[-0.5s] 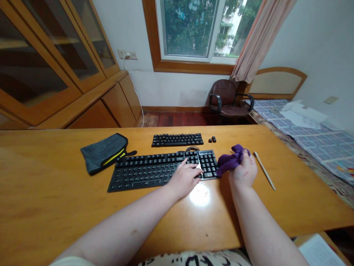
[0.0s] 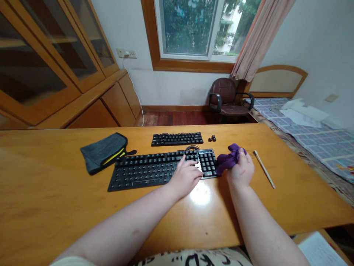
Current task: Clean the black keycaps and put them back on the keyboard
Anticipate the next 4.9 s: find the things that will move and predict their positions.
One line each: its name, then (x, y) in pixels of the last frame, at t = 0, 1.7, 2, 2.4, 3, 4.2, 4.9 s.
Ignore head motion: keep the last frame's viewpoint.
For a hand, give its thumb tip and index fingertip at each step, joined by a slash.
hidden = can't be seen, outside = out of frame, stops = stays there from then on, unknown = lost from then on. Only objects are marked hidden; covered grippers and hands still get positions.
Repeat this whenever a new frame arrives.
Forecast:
purple cloth: (228, 160) (220, 167) hidden hidden hidden (230, 174) hidden
left hand: (201, 177)/(204, 177) (200, 174)/(201, 171) (200, 173)/(197, 171) (194, 166)/(196, 165) (193, 166)/(196, 165) stops
right hand: (242, 150)/(234, 148) (220, 161)/(215, 163) (201, 174)/(197, 172) (202, 173)/(198, 168) (203, 176)/(199, 172) (220, 147)/(219, 144) (216, 142)/(216, 142)

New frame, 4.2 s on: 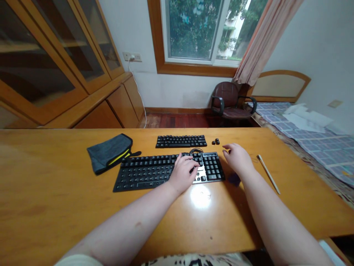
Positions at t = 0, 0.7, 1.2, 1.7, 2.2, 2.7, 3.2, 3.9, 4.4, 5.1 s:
purple cloth: (235, 178) hidden hidden (211, 169) (208, 175) (208, 177) (208, 177) (209, 180) (209, 184) (208, 179)
black keycap: (218, 143) (220, 144) (200, 161) (198, 161) (199, 164) (200, 165) (199, 160) (200, 165) (200, 173) (200, 166)
left hand: (197, 168)/(199, 167) (196, 167)/(199, 167) (198, 166)/(199, 159) (198, 165)/(197, 160) (198, 165)/(196, 162) (199, 167)/(198, 165) (198, 165)/(198, 158) (201, 165)/(195, 165) (200, 172)/(192, 169) (197, 167)/(201, 163)
right hand: (224, 150)/(223, 148) (220, 145)/(220, 145) (203, 166)/(199, 163) (210, 165)/(210, 155) (204, 165)/(201, 159) (202, 166)/(200, 165) (204, 164)/(200, 161) (203, 167)/(199, 160) (202, 174)/(198, 171) (200, 169)/(200, 167)

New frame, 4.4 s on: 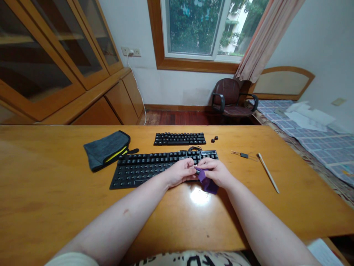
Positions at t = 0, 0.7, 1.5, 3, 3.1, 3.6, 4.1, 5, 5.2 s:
purple cloth: (207, 183) (206, 177) (213, 171) (213, 171) (213, 171) (212, 172) (227, 166) (224, 142) (213, 164)
black keycap: (216, 137) (216, 137) (216, 137) (216, 137) (216, 137) (216, 137) (216, 137) (222, 141) (207, 160)
left hand: (198, 170)/(190, 168) (195, 166)/(199, 161) (195, 171)/(199, 164) (198, 178)/(200, 177) (197, 178)/(199, 178) (201, 182)/(199, 181) (200, 174)/(201, 175) (197, 169)/(202, 165) (197, 168)/(200, 158)
right hand: (199, 173)/(196, 169) (197, 167)/(198, 166) (214, 152)/(211, 152) (216, 152)/(214, 152) (216, 152)/(214, 152) (215, 152)/(213, 153) (236, 144)/(231, 149) (223, 142)/(224, 144) (210, 162)/(208, 157)

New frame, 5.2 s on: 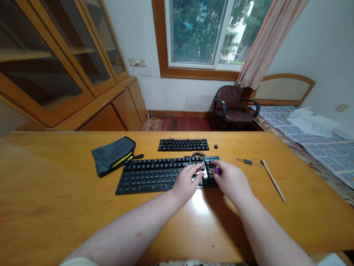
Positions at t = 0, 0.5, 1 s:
purple cloth: (217, 170) (214, 179) (211, 184)
black keycap: (211, 166) (203, 172) (205, 172)
right hand: (214, 168)/(212, 163) (206, 176)/(204, 170) (209, 169)/(208, 166)

